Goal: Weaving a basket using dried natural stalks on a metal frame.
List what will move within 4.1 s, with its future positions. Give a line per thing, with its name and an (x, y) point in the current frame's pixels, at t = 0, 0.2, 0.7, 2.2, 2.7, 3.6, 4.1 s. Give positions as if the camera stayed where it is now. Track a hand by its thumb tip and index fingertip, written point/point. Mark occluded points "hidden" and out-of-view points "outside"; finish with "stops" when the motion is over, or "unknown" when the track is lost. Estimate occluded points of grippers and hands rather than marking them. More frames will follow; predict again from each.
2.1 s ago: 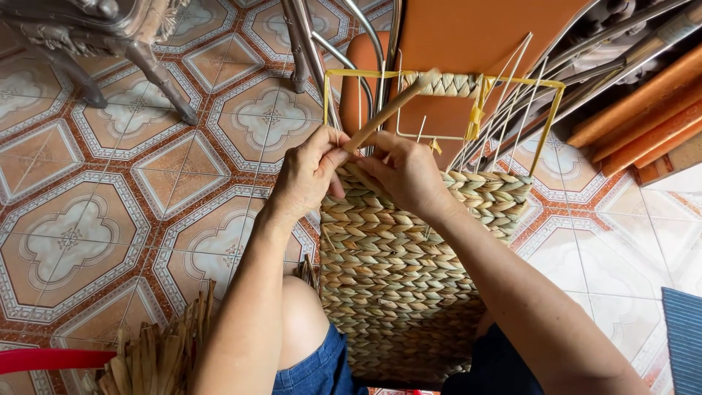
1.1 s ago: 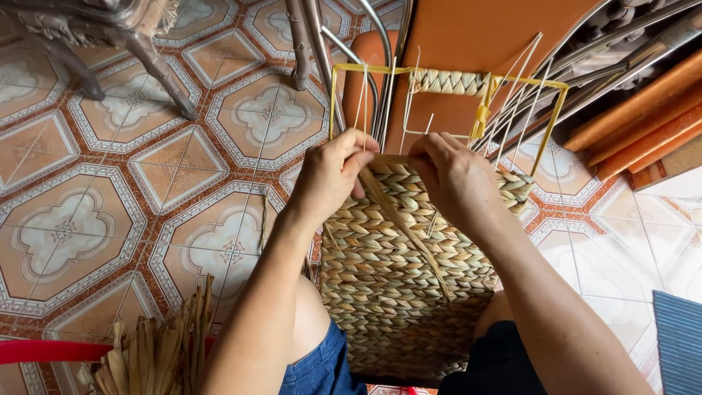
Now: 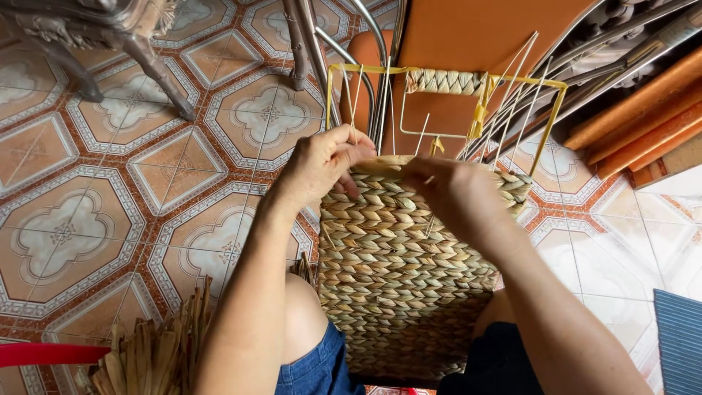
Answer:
thick greenish dried stalk: (386, 165) (393, 142) (385, 168) (423, 147) (409, 178) (418, 171) (425, 187)
tapered tan dried stalk: (384, 171) (391, 161) (452, 63) (410, 178) (469, 253) (420, 180) (513, 152)
left hand: (368, 150)/(369, 149) (378, 152)/(371, 153) (372, 145)/(370, 144) (395, 153)/(391, 152) (396, 152)/(397, 153) (407, 149)/(405, 148) (407, 146)/(404, 145)
right hand: (399, 192)/(406, 191) (415, 153)/(415, 147) (407, 147)/(402, 148) (430, 151)/(418, 134) (414, 158)/(419, 152) (441, 199)/(446, 193) (436, 160)/(435, 157)

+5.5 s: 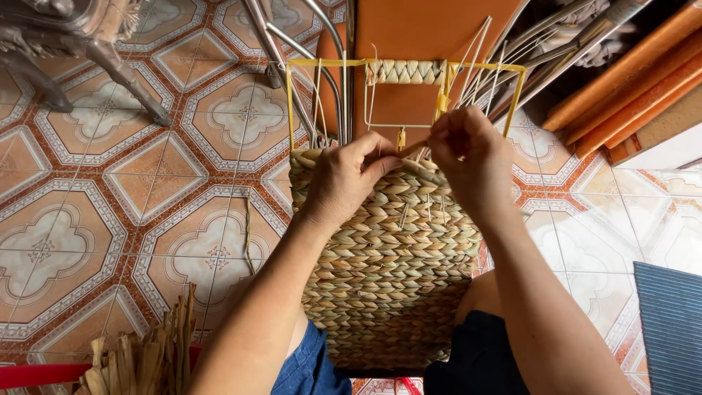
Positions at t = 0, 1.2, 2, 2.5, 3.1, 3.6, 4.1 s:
thick greenish dried stalk: (419, 171) (422, 183) (441, 184) (441, 181) (437, 184) (465, 200) (459, 202)
tapered tan dried stalk: (415, 148) (412, 152) (427, 162) (426, 158) (424, 162) hidden hidden
left hand: (396, 158)/(388, 151) (391, 148)/(394, 147) (416, 142)/(415, 121) (421, 116)/(412, 118) (409, 159)/(413, 153) (398, 164)/(409, 157) (377, 148)/(392, 139)
right hand: (428, 148)/(430, 147) (424, 145)/(430, 134) (442, 164)/(444, 157) stops

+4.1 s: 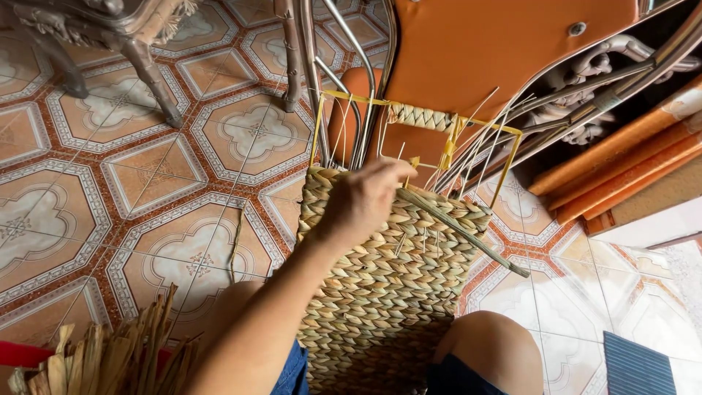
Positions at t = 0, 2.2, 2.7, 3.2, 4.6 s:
thick greenish dried stalk: (461, 232) (424, 204) (423, 202) (421, 202) (460, 220)
long thin dried stalk: hidden hidden hidden (175, 289) (479, 232)
right hand: (585, 356)/(575, 343) (433, 197)/(431, 196) (433, 196)/(433, 195) (430, 195)/(429, 195) (601, 230)/(604, 222)

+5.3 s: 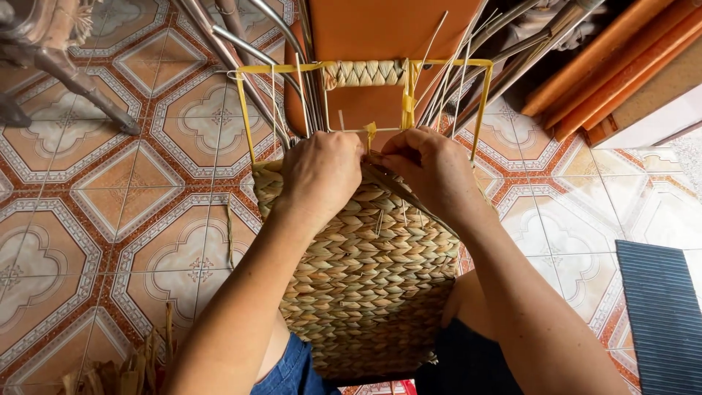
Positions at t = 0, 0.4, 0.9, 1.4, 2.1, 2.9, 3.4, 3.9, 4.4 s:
thick greenish dried stalk: (408, 197) (379, 173) (379, 176) (393, 190) (457, 121) (423, 161) (416, 162) (445, 162) (439, 150)
long thin dried stalk: (422, 208) (467, 195) (466, 209) (404, 197) (399, 187) (424, 221) (424, 219) (405, 163) (504, 159)
left hand: (349, 151)/(346, 165) (353, 154)/(352, 164) (346, 147)/(344, 170) (359, 156)/(360, 156) (376, 153)/(374, 150) (395, 156)/(402, 152) (384, 143)/(392, 146) (394, 162)/(402, 158) (386, 158)/(386, 153)
right hand: (387, 162)/(390, 153) (379, 156)/(384, 152) (375, 151)/(375, 147) (384, 162)/(386, 150) (406, 167)/(404, 155) (427, 166)/(431, 153) (440, 170)/(447, 169) (413, 171)/(412, 161) (406, 158)/(405, 144)

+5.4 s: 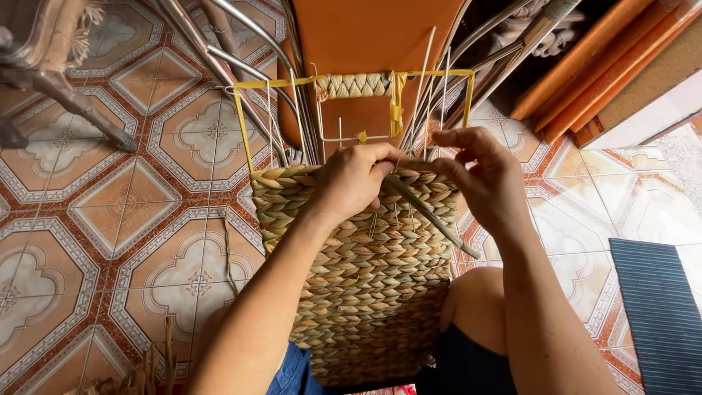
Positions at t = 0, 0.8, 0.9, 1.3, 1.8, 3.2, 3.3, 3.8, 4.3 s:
thick greenish dried stalk: (430, 215) (430, 216) (430, 215) (435, 211) (415, 152) (433, 159) (447, 153) (432, 164) (436, 161)
long thin dried stalk: (419, 166) (432, 164) (433, 168) (444, 166) (422, 178) (442, 212) (441, 210) (445, 245) (442, 212)
left hand: (394, 165)/(404, 161) (397, 153)/(400, 158) (395, 152)/(398, 154) (392, 160)/(382, 144) (397, 162)/(389, 165) (395, 156)/(397, 139) (391, 156)/(394, 131) (397, 153)/(399, 146) (409, 151)/(407, 149)
right hand: (435, 164)/(442, 141) (459, 172)/(463, 166) (468, 174)/(477, 168) (468, 163)/(476, 155) (432, 157)/(430, 150) (455, 162)/(466, 162) (465, 147)/(475, 146) (405, 179)/(404, 166) (459, 165)/(473, 161)

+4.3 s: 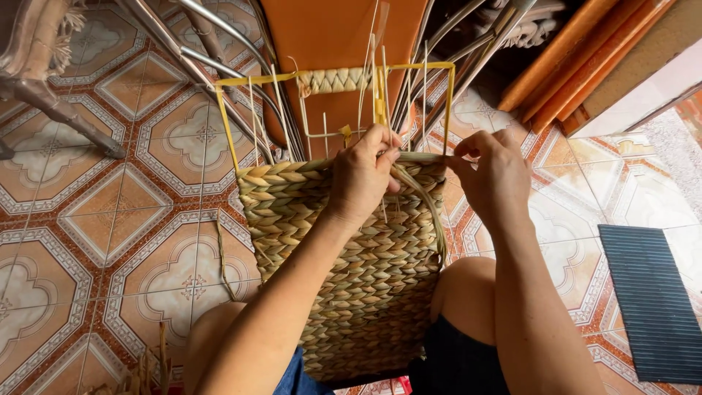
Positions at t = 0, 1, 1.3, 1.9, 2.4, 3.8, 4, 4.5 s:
woven basket panel on metal frame: (342, 228) (351, 237) (349, 235) (358, 251) (348, 235) (345, 230) (348, 225) (350, 220)
thick greenish dried stalk: (426, 158) (416, 175) (437, 182) (447, 197) (441, 145) (438, 175) stops
long thin dried stalk: (432, 208) (561, 157) (490, 168) (456, 183) (471, 238) (463, 228) stops
left hand: (397, 148)/(396, 147) (399, 154)/(398, 154) (412, 160)/(413, 162) (411, 174)/(400, 160) (423, 157)/(419, 158) (104, 355)/(92, 354) outside outside
right hand: (449, 161)/(463, 157) (436, 162)/(433, 161) (446, 171)/(448, 146) (478, 183)/(480, 177) (470, 143)/(461, 131) (456, 164)/(454, 168) (459, 161)/(456, 163) (459, 159)/(457, 162)

